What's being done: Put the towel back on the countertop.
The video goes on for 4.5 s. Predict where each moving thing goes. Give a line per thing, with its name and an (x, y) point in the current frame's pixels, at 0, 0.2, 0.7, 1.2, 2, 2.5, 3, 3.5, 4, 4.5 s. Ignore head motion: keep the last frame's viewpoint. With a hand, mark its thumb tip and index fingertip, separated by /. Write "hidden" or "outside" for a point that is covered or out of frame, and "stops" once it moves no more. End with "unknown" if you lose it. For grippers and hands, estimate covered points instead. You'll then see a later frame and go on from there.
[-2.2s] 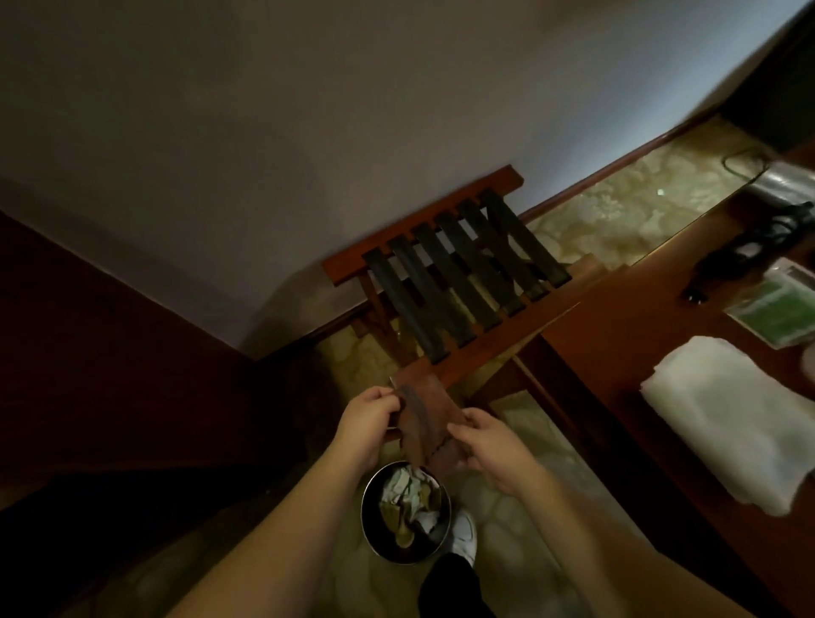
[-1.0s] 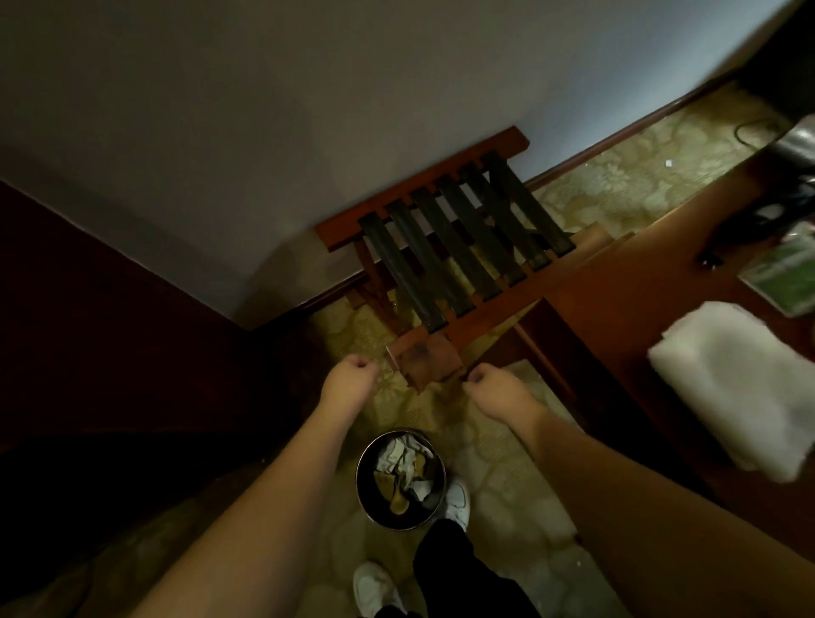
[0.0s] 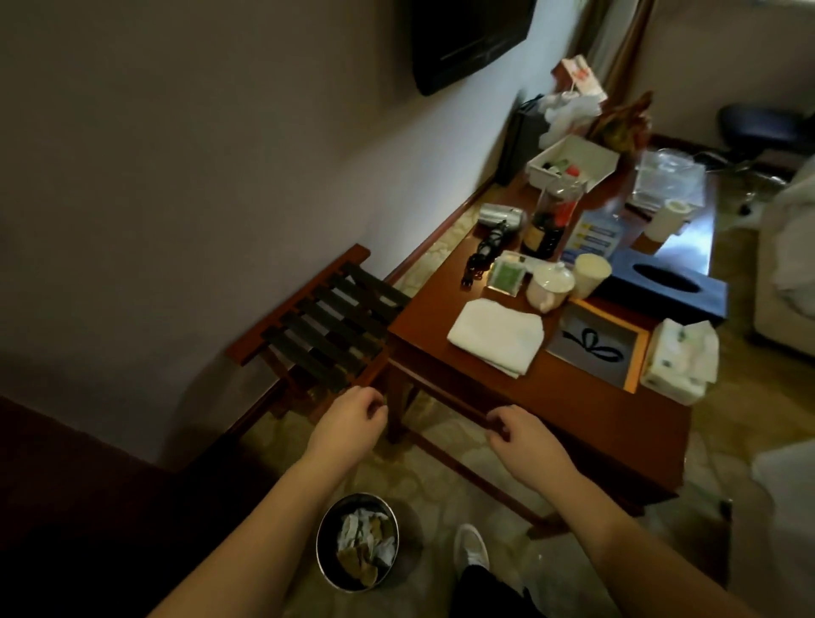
folded white towel: (497, 336) (497, 336) (495, 339) (493, 348) (391, 418) outside hidden hidden hidden hidden
left hand: (387, 400)/(390, 396) (428, 351)/(426, 346) (470, 313)/(454, 308) (469, 333)/(446, 333) (358, 459)/(352, 454) outside unknown
right hand: (484, 424)/(481, 409) (516, 383)/(518, 372) (524, 328)/(541, 323) (520, 338)/(534, 351) (411, 392)/(406, 376) outside unknown

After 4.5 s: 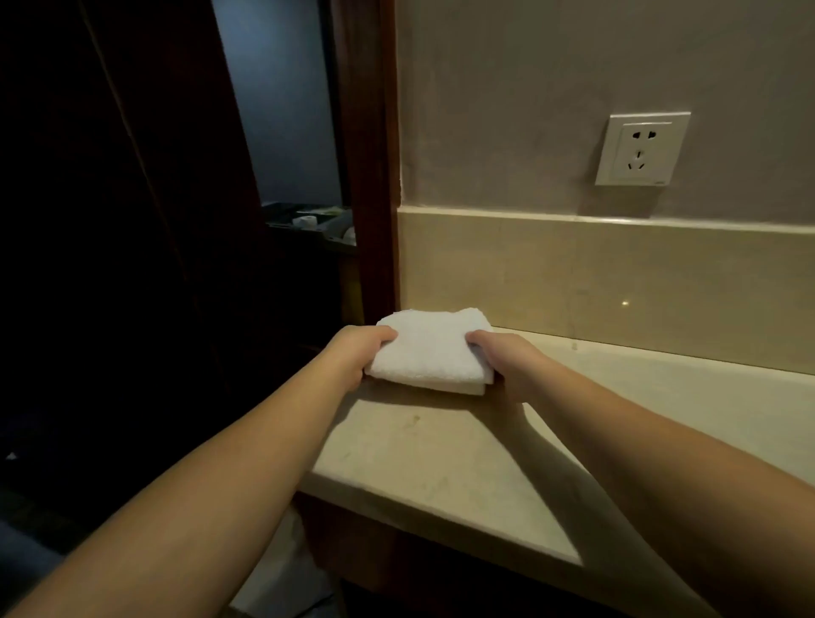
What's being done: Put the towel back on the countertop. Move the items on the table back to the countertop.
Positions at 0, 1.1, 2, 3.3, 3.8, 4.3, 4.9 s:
folded white towel: (432, 348) (426, 329) (438, 338) stops
left hand: (397, 333)/(393, 340) (392, 314)/(375, 312) outside unknown
right hand: (467, 335)/(469, 349) (455, 317)/(475, 332) outside unknown

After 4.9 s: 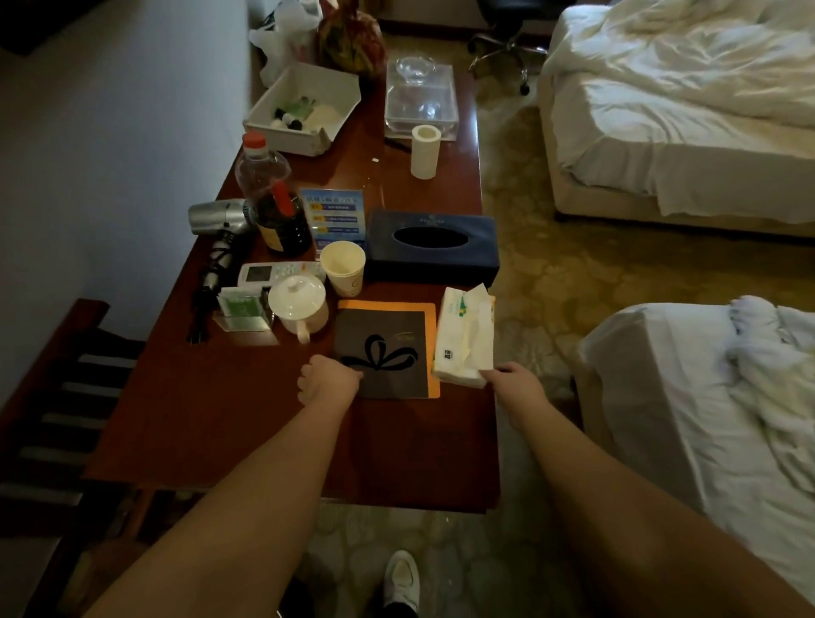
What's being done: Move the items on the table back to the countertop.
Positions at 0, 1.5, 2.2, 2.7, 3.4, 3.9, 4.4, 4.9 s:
gray and orange booklet with bow design: (386, 349) outside hidden hidden hidden hidden hidden hidden
white soft tissue pack: (463, 336) outside hidden hidden hidden hidden hidden hidden
left hand: (357, 372)/(318, 364) outside unknown
right hand: (484, 369)/(488, 367) outside unknown

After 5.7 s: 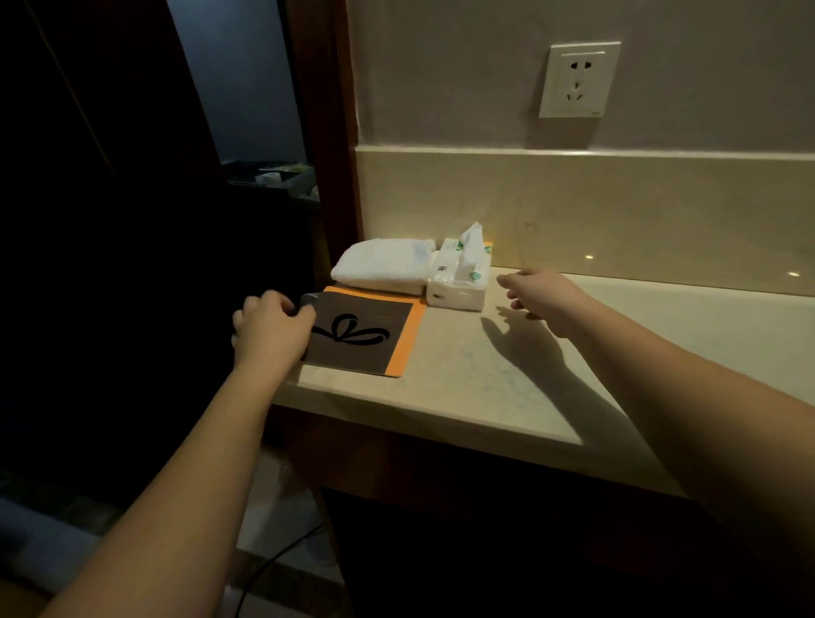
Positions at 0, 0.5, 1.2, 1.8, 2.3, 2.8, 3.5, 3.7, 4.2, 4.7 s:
left hand: (305, 304)/(284, 300) (639, 410)/(632, 422) outside outside unknown
right hand: (500, 277)/(502, 292) (781, 509)/(752, 472) outside unknown

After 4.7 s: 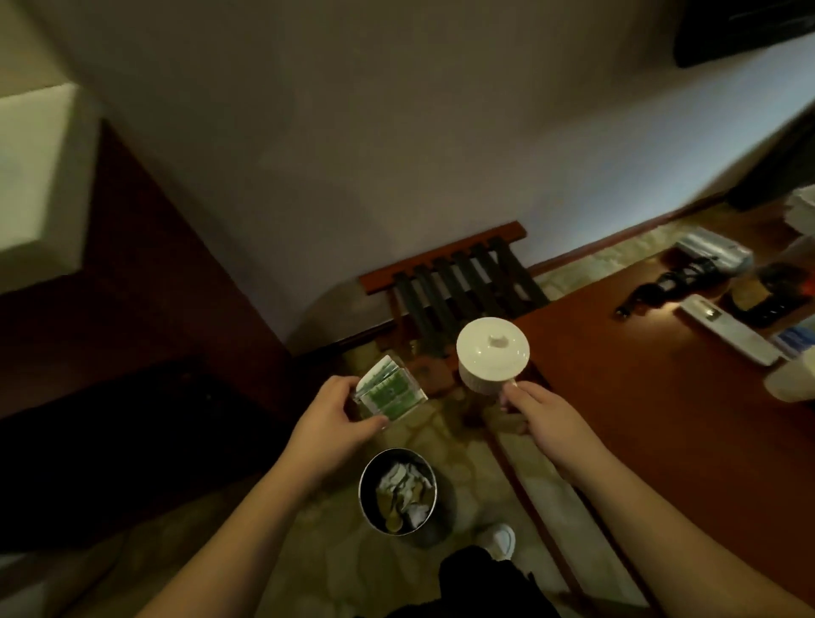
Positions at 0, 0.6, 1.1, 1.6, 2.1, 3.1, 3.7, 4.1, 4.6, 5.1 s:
clear holder with green tea packets: (388, 390) outside outside outside outside outside outside outside outside outside
white lidded ceramic mug: (492, 356) (88, 497) outside outside outside outside outside outside outside outside
left hand: (389, 413)/(369, 379) outside outside outside outside outside outside outside outside outside
right hand: (508, 379)/(496, 404) (93, 532)/(98, 573) outside outside outside outside outside outside outside outside

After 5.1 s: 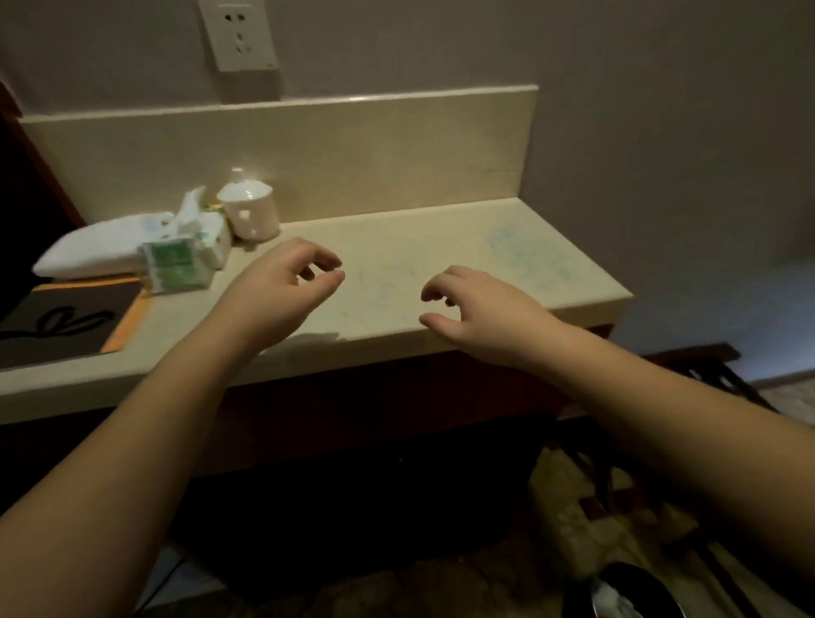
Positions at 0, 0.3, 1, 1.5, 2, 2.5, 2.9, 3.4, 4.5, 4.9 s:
left hand: (341, 265)/(344, 262) (562, 392)/(560, 384) outside outside outside outside outside outside outside outside
right hand: (420, 312)/(421, 294) (624, 468)/(609, 436) outside outside outside outside outside outside outside outside

